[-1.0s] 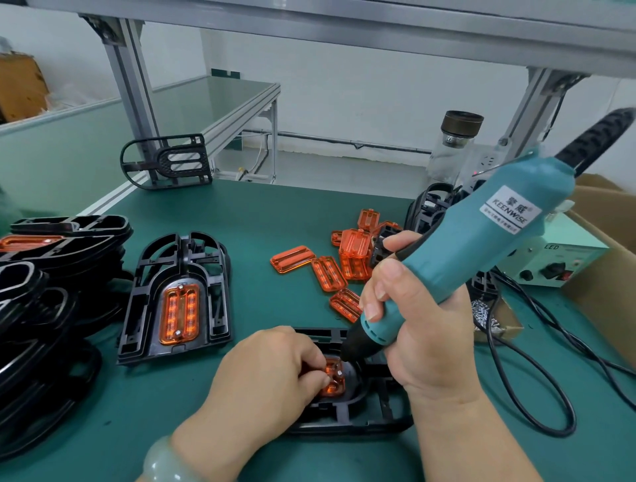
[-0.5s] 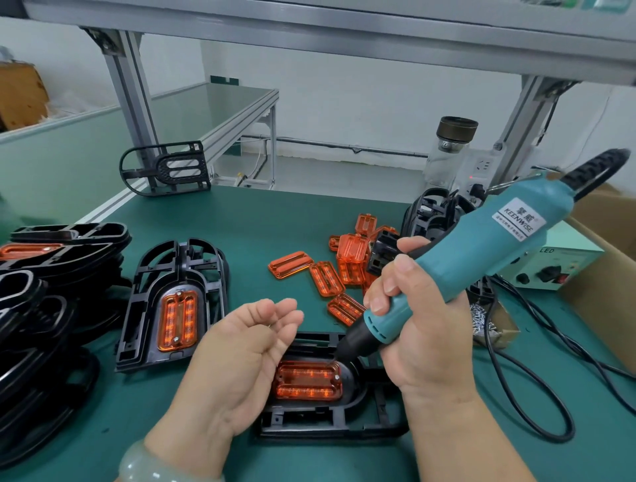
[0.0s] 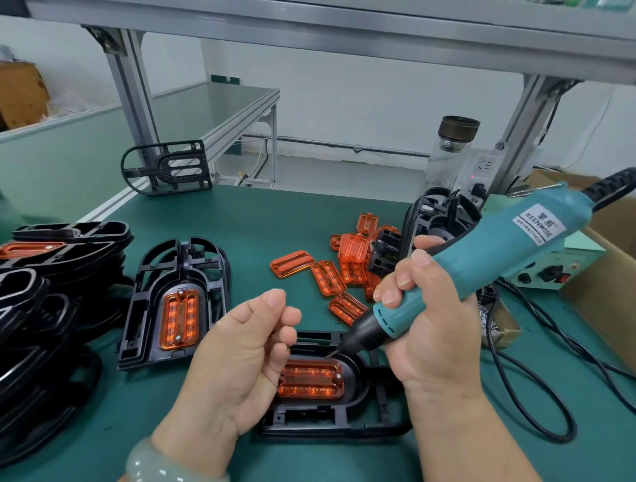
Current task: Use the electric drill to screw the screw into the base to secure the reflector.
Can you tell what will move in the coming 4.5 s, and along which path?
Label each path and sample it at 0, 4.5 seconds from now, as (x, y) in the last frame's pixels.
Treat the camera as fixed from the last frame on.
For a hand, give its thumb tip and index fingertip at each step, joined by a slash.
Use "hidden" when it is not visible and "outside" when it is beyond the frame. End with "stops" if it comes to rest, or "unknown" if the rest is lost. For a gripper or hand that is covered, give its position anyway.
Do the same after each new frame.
teal electric screwdriver: (475, 258) (492, 284)
left hand: (282, 293)/(291, 299) (323, 326)/(330, 319)
right hand: (407, 254)/(412, 244) (462, 257)/(449, 263)

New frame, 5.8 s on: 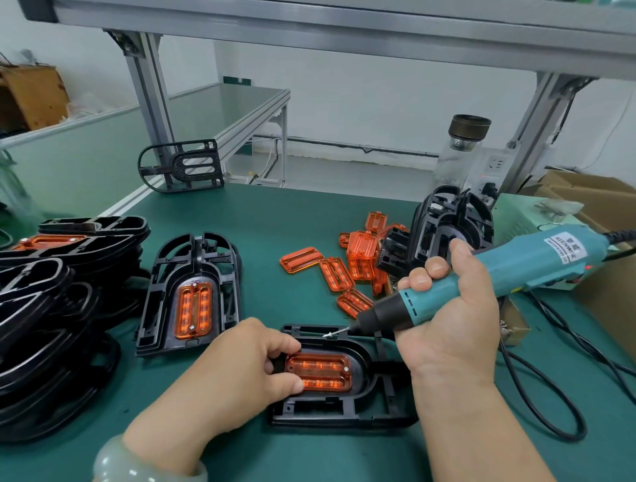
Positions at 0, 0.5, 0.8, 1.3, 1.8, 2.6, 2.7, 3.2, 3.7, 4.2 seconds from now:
teal electric screwdriver: (492, 274) (473, 268) (468, 268) (442, 257) (436, 256) (386, 235) (372, 231) (356, 224) (371, 229) (365, 229)
small silver screw: (328, 336) (324, 350) (326, 355) (317, 364) (314, 366) (310, 369) stops
left hand: (309, 372)/(308, 330) (334, 377)/(328, 342) (321, 381)/(320, 337) (323, 381)/(322, 342) (323, 382)/(322, 344) (326, 383)/(323, 346) (326, 385)/(323, 351) (331, 384)/(319, 363) (331, 383)/(320, 356) (331, 381)/(316, 358)
right hand: (449, 240)/(455, 249) (428, 243)/(434, 250) (422, 243)/(427, 246) (381, 252)/(386, 247) (377, 253)/(381, 248) (321, 260)/(325, 240) (306, 263)/(307, 241) (295, 268)/(296, 251) (301, 276)/(299, 257) (299, 273)/(304, 264)

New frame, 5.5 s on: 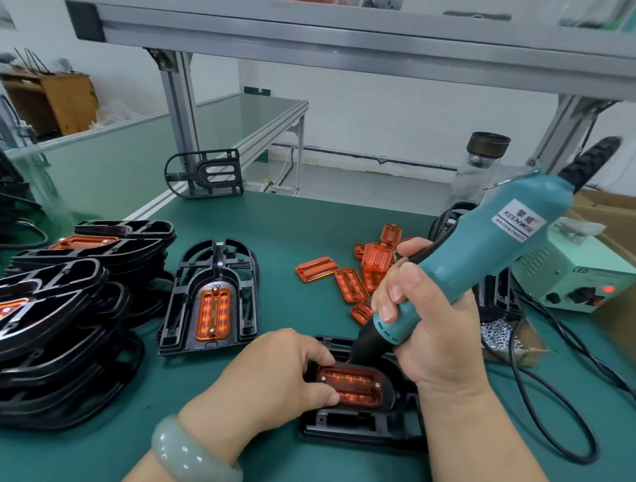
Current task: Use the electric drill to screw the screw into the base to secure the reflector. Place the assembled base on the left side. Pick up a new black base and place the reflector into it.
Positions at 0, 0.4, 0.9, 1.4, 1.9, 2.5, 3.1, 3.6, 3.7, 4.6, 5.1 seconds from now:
teal electric screwdriver: (465, 255) (515, 253) (546, 263) (539, 271) (535, 272) (482, 271) (472, 271) (473, 274) (472, 273) hidden hidden
black plastic base with orange reflector: (368, 395) (374, 395) (374, 403) (329, 407) (255, 321) (225, 275) (220, 281) (221, 284) (221, 282) (215, 285) (215, 285)
small silver screw: (324, 378) hidden hidden hidden (217, 364) hidden hidden hidden hidden hidden hidden
left hand: (345, 391)/(338, 348) (353, 332)/(357, 305) (364, 352)/(368, 329) (321, 352)/(322, 321) (226, 295)/(216, 260) (187, 265)/(206, 223) (180, 266)/(197, 242) (192, 265)/(188, 256) (199, 258)/(196, 252) unknown
right hand: (388, 267)/(397, 251) (443, 256)/(450, 241) (479, 252)/(488, 242) (484, 251)/(491, 244) (484, 251)/(489, 245) (432, 259)/(434, 251) (418, 261)/(423, 256) stops

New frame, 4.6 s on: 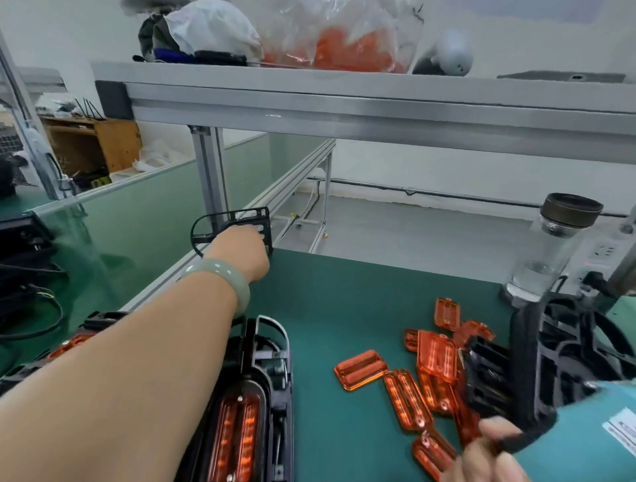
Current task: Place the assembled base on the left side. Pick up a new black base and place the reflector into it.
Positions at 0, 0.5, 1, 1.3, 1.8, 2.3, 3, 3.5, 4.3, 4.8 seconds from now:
teal electric screwdriver: hidden hidden hidden hidden (592, 473) outside outside outside outside outside
black plastic base frame: (234, 227) hidden hidden hidden (430, 341) outside outside outside outside outside

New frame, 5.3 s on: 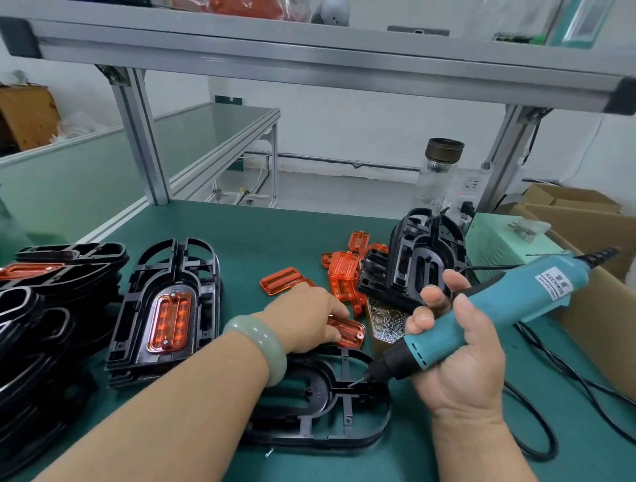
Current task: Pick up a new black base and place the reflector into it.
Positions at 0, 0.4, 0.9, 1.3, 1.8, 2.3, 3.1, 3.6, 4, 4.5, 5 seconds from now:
black plastic base frame: (316, 398) (316, 398) (316, 398) (316, 398) (316, 398) (316, 398) (316, 398) (316, 398) (316, 398) (315, 399) (337, 401)
orange slotted reflector: (344, 331) (311, 325) (310, 313) (317, 337) (315, 343) (307, 325) (283, 384) (286, 391) (284, 393) (287, 390) (293, 393)
orange slotted reflector: (280, 296) (251, 296) (259, 298) stops
left hand: (339, 330)/(348, 307) (313, 328)/(303, 306) (302, 331)/(322, 319) (296, 354)/(322, 330) (297, 357)/(320, 331) (289, 329)/(303, 327) (285, 360)/(275, 350) (285, 360)/(279, 346) (276, 365)/(277, 355) (273, 366)/(274, 369) (294, 356)/(299, 350)

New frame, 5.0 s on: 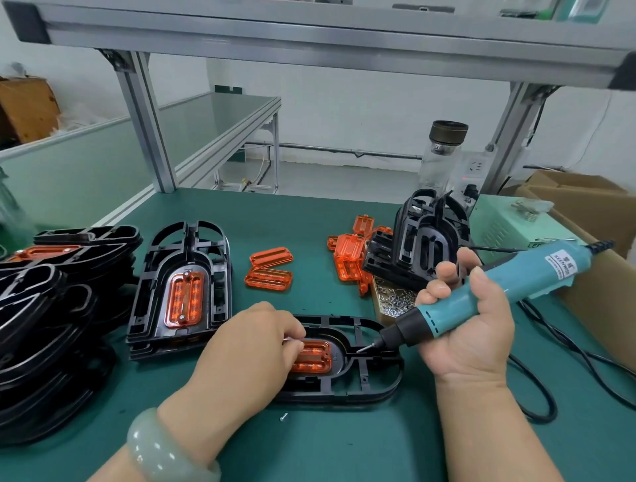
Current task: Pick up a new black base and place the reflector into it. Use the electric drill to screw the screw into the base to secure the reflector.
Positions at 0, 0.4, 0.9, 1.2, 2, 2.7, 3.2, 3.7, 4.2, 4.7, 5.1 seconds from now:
teal electric screwdriver: (500, 288) (516, 287) (515, 287) (518, 287) (514, 286) (508, 286) (508, 288) (495, 291) (484, 300) stops
orange slotted reflector: (307, 357) (323, 353) stops
left hand: (305, 329)/(308, 324) (383, 285)/(396, 285) (396, 302)/(401, 309) (399, 292)/(399, 302) (401, 295)/(415, 296) (393, 277)/(403, 275) (307, 300)/(319, 297) (315, 302)/(316, 285) (324, 315)/(323, 287) (332, 313)/(341, 312) (336, 317)/(345, 319)
right hand: (461, 268)/(459, 253) (478, 267)/(474, 252) (485, 269)/(478, 251) (488, 268)/(480, 250) (481, 268)/(474, 250) (475, 267)/(468, 250) (472, 269)/(467, 255) (463, 264)/(464, 255) (471, 265)/(467, 257) (484, 264)/(470, 261) (480, 263)/(468, 259)

